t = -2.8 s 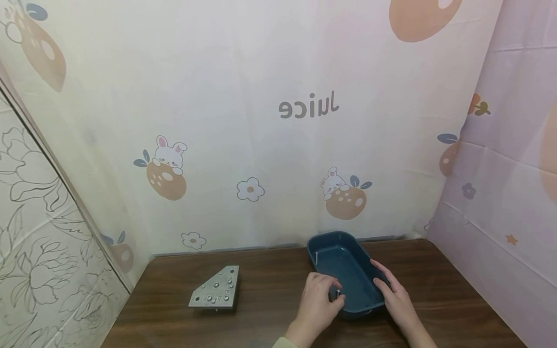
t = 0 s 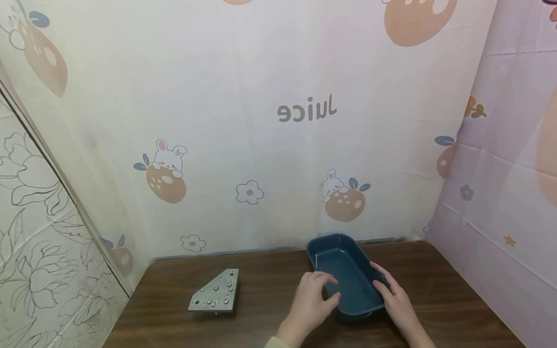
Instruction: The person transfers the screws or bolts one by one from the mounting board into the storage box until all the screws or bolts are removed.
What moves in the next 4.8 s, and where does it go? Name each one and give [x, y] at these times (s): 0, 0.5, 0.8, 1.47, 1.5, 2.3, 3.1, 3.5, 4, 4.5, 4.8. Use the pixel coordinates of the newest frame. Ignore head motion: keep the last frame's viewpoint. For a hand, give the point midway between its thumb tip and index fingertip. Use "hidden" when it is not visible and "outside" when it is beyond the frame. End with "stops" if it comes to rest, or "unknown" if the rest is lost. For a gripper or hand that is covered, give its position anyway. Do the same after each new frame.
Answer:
left hand: [350, 293] [347, 291] [341, 288] [329, 280] [329, 280] [306, 279] [264, 282] [239, 277] [227, 283] stops

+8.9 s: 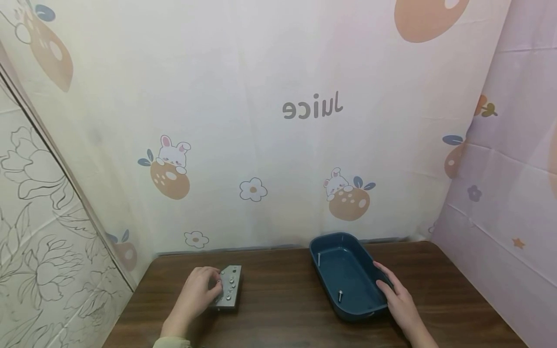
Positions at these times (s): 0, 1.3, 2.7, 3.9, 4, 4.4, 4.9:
silver metal bolt: [219, 280] [219, 278] [221, 275] [243, 271] [245, 269] [259, 267] [277, 265]
left hand: [227, 286] [227, 284] [228, 280] [250, 274] [253, 273] [268, 269] [286, 268]

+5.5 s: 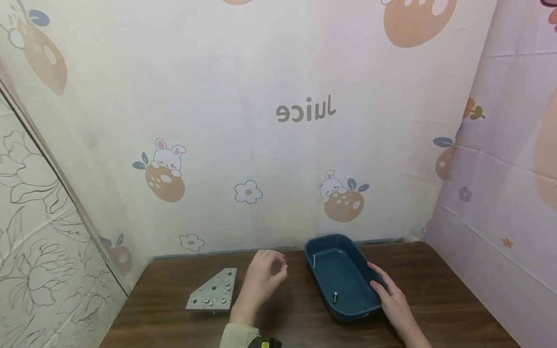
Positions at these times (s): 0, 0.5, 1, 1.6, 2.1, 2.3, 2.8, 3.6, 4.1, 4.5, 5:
silver metal bolt: [285, 266] [296, 267] [307, 269] [320, 274] [325, 278] [327, 279] [333, 286] [334, 291] [336, 294] stops
left hand: [294, 266] [304, 269] [316, 271] [330, 274] [336, 279] [338, 281] [343, 286] [344, 293] [346, 298] stops

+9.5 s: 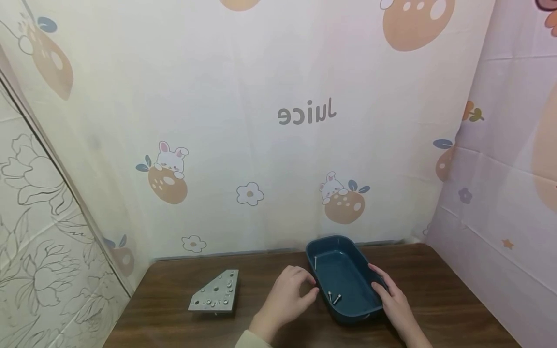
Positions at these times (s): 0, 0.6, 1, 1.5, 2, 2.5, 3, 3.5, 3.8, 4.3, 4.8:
left hand: [325, 290] [310, 284] [291, 281] [266, 276] [251, 276] [239, 278] [236, 281] [237, 285] stops

